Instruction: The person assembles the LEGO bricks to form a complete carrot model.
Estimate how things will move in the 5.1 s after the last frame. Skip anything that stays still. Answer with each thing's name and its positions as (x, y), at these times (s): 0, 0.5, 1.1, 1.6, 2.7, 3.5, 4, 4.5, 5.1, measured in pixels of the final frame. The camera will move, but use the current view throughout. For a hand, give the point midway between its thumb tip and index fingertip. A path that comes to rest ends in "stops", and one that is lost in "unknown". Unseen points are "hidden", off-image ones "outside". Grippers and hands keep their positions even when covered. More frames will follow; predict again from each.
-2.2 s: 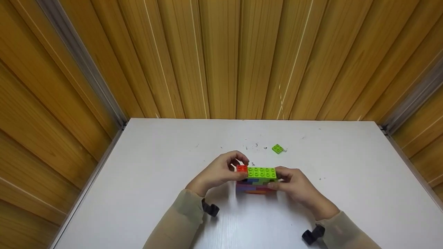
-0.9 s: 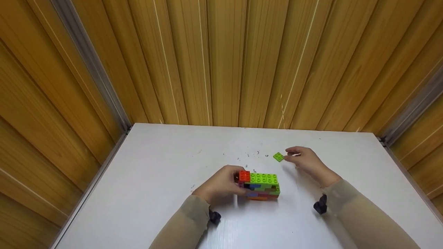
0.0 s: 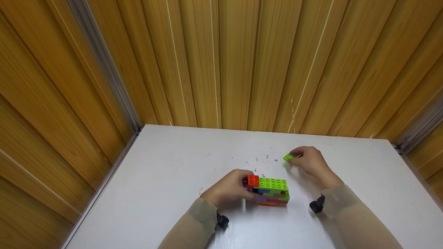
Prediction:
small lime green square LEGO brick: (288, 158) (291, 161) (301, 174) (292, 180) (288, 180) (288, 181) (288, 181) (288, 182) (286, 172)
right hand: (291, 161) (294, 165) (305, 178) (296, 183) (288, 183) (287, 185) (287, 184) (284, 194) (284, 188)

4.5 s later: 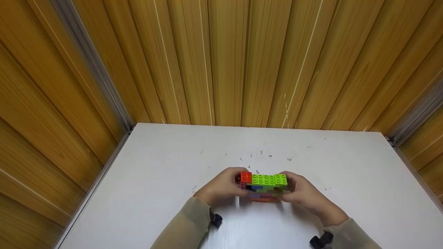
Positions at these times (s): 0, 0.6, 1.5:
multicolored LEGO carrot model: (262, 187) (262, 183) (262, 174)
small lime green square LEGO brick: (281, 179) (279, 169) (277, 158)
left hand: (255, 191) (253, 185) (250, 177)
right hand: (278, 191) (278, 184) (281, 178)

